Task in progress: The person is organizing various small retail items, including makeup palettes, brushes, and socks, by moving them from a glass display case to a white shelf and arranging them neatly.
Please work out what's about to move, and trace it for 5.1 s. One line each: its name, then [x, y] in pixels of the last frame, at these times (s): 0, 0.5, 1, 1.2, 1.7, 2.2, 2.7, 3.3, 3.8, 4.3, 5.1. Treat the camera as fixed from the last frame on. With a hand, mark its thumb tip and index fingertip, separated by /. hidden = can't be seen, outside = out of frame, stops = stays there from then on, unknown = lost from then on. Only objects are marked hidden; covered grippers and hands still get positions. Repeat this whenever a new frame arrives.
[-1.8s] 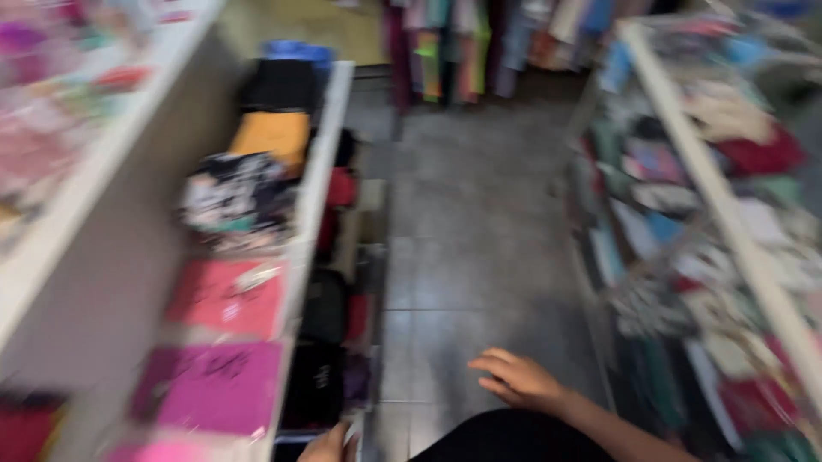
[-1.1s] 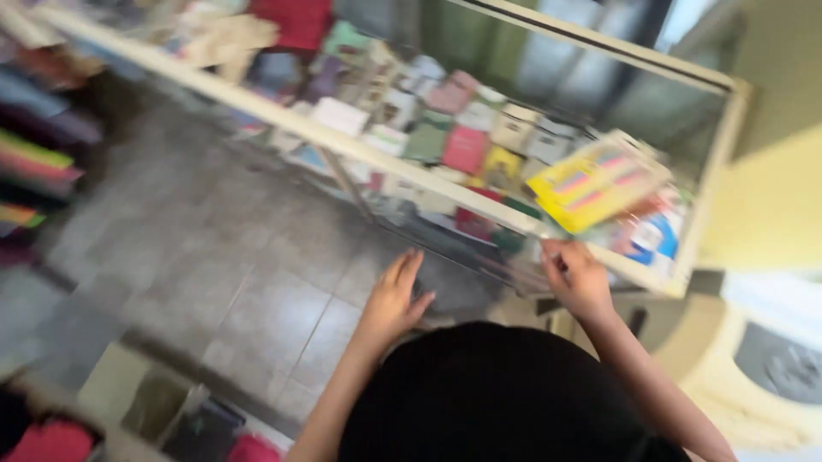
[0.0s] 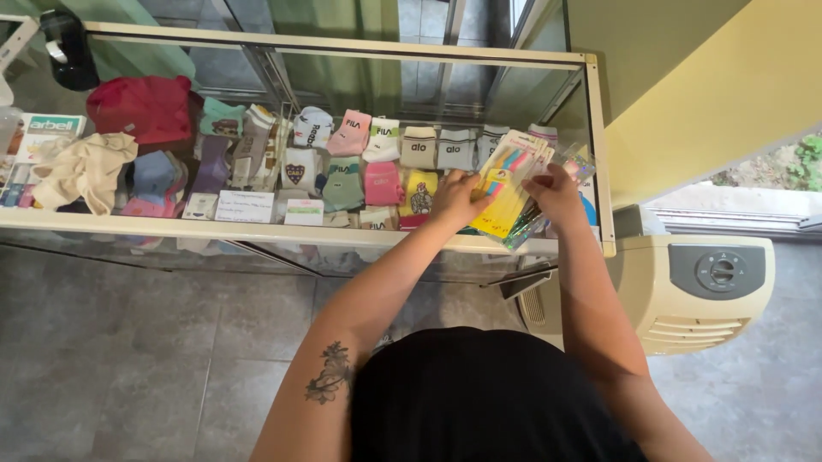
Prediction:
holographic makeup brush pack: [546, 199] [549, 200] [552, 186] [550, 193] [449, 206] [138, 303] [25, 257] [140, 191] [221, 144] [209, 164] hidden
holographic makeup brush pack: hidden [532, 187] [532, 187] [536, 195] [424, 227] [66, 339] outside [54, 193] [155, 134] [124, 152] [191, 160]
holographic makeup brush pack: hidden [529, 190] [529, 190] [534, 197] [418, 230] [65, 342] outside [39, 192] [128, 131] [122, 152] [162, 150]
cream cleaning cloth: [85, 169] [85, 169] [85, 169] [85, 169] [85, 169] [85, 169] [66, 195] [137, 145] [262, 114] [195, 94] [217, 28]
yellow eyebrow razor pack: [507, 184] [487, 162] [466, 156] stops
bunch of yellow eyebrow razor packs: [516, 190] [504, 173] [492, 168] stops
left hand: [494, 196]/[478, 179] [489, 210]/[466, 171] [507, 217]/[509, 196] [517, 223]/[520, 198] [448, 220]/[451, 232] [157, 305]/[138, 301] [44, 256]/[25, 253] [168, 195]/[155, 163] [211, 145]/[207, 130] [219, 192]/[213, 160] [237, 207]/[228, 183]
right hand: [521, 180]/[550, 168] [565, 185]/[581, 163] [557, 183]/[586, 180] [527, 193]/[569, 170] [444, 239]/[461, 182] [124, 203]/[86, 153] [80, 211]/[50, 193] [135, 169]/[109, 133] [256, 129]/[246, 96] [179, 103]/[162, 70] [222, 50]/[196, 9]

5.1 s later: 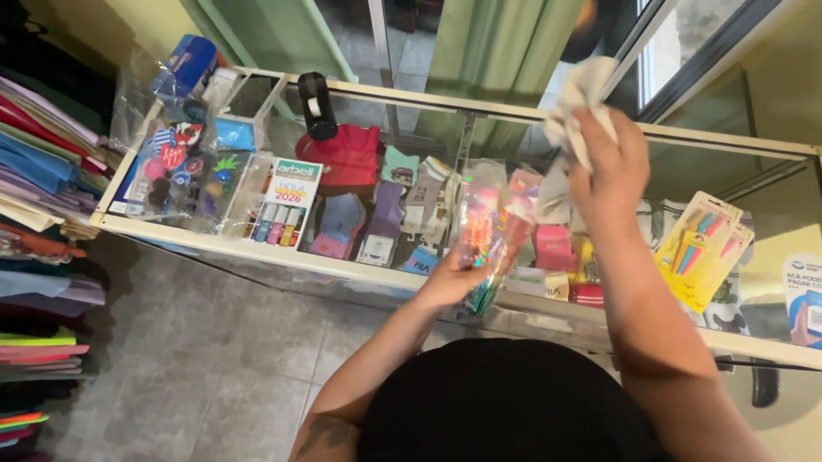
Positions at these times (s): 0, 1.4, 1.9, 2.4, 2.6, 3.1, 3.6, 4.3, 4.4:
holographic makeup brush pack: hidden [479, 215] outside outside outside hidden hidden hidden hidden
holographic makeup brush pack: [509, 241] [363, 343] outside outside outside outside outside outside outside
holographic makeup brush pack: [478, 227] [329, 363] outside outside outside outside outside outside outside
cream cleaning cloth: [574, 128] [610, 222] hidden hidden hidden hidden hidden hidden hidden
left hand: [485, 275]/[479, 250] [376, 372]/[354, 347] outside outside outside outside outside outside outside
right hand: [581, 149]/[579, 115] [476, 227]/[473, 220] unknown

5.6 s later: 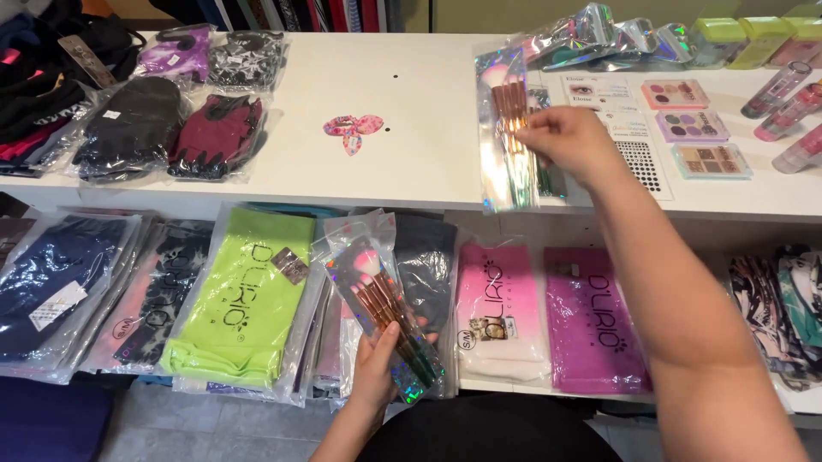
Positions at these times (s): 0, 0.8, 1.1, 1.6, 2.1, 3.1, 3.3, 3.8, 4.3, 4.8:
holographic makeup brush pack: [506, 128] [488, 138] stops
holographic makeup brush pack: [387, 317] [376, 319] [374, 317] [376, 315] [406, 288] [519, 138] stops
left hand: [396, 326]/[410, 314] [387, 329]/[401, 316] [387, 328]/[398, 314] [388, 327]/[401, 315] [407, 307]/[418, 286] [408, 335]/[422, 315] [409, 337]/[423, 318] stops
right hand: [516, 135]/[526, 141] [506, 131]/[519, 130] [461, 192]/[468, 165] [462, 203]/[472, 170] [448, 347]/[454, 347] [541, 160]/[543, 149] [541, 160]/[545, 146] [539, 164]/[548, 152] [539, 165]/[551, 148] [540, 163]/[554, 144]

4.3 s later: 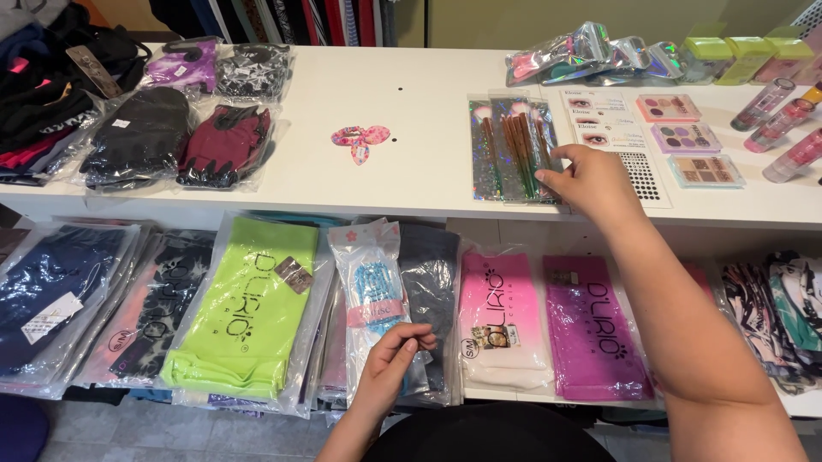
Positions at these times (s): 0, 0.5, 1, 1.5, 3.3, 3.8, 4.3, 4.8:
pink patterned hair clips: [360, 140] [360, 140] [370, 141] [433, 140] hidden hidden hidden hidden
left hand: [414, 341]/[429, 328] [411, 340]/[427, 328] [367, 153]/[361, 145] [428, 137]/[427, 131] outside outside outside unknown
right hand: [542, 174]/[553, 158] [543, 173]/[556, 154] [593, 247]/[597, 225] [688, 334]/[695, 318] outside outside unknown

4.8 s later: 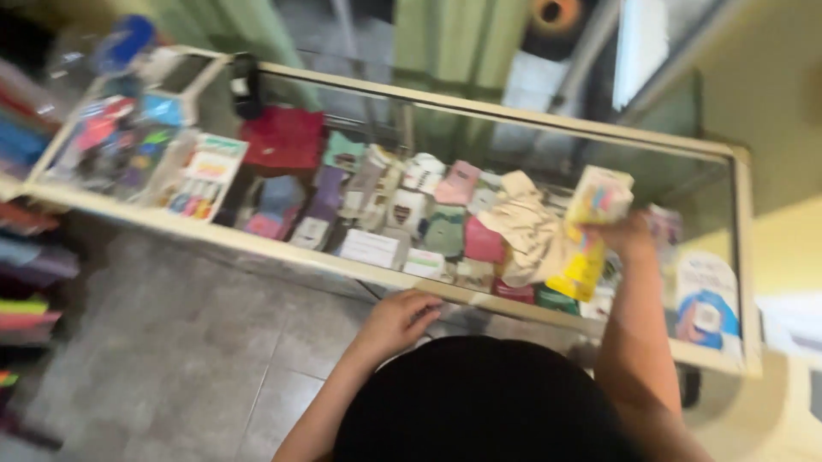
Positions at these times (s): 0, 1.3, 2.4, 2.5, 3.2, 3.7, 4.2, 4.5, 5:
cream cleaning cloth: [524, 228] [509, 193] [565, 198] [546, 212] [532, 202] [534, 204] [498, 175] [580, 207] [635, 247]
yellow eyebrow razor pack: [591, 231] [531, 195] [495, 213] [492, 215] [491, 231] [438, 197] [491, 237] [467, 217] [475, 239]
bunch of yellow eyebrow razor packs: [600, 240] [526, 196] [477, 208] [472, 203] [475, 225] [500, 225] [500, 225] [500, 225] [503, 216]
left hand: [439, 317]/[442, 305] [509, 240]/[498, 200] [477, 204]/[467, 196] [470, 202]/[460, 192] [492, 222]/[481, 212] [426, 186]/[438, 186] [476, 204]/[488, 204] [450, 203]/[444, 202] [465, 218]/[466, 226]
right hand: [579, 233]/[623, 213] [495, 234]/[487, 200] [560, 182]/[565, 163] [539, 196]/[542, 174] [531, 186]/[536, 168] [529, 225]/[528, 195] [488, 209]/[482, 185] [584, 199]/[586, 181] [491, 236]/[522, 209]

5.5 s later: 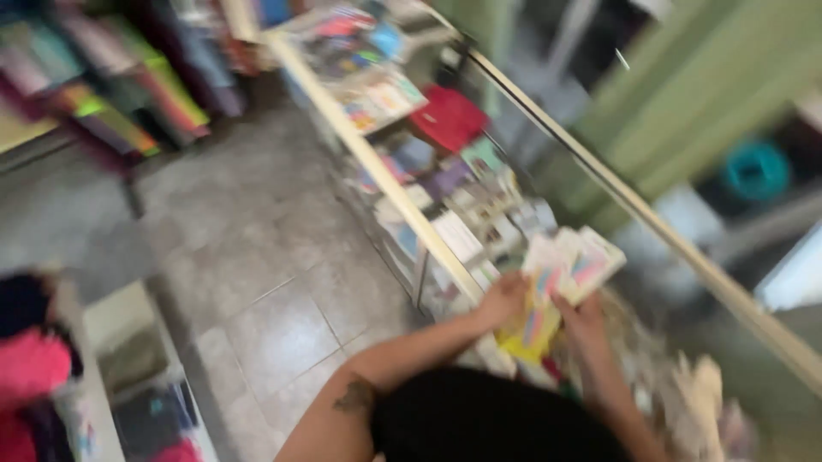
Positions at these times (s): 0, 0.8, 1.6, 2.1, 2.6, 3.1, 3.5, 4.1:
yellow eyebrow razor pack: [539, 295] outside hidden hidden hidden hidden hidden hidden
bunch of yellow eyebrow razor packs: [581, 276] outside outside hidden outside outside outside hidden
left hand: [530, 279]/[534, 284] outside outside unknown
right hand: [553, 291]/[567, 273] outside outside outside unknown

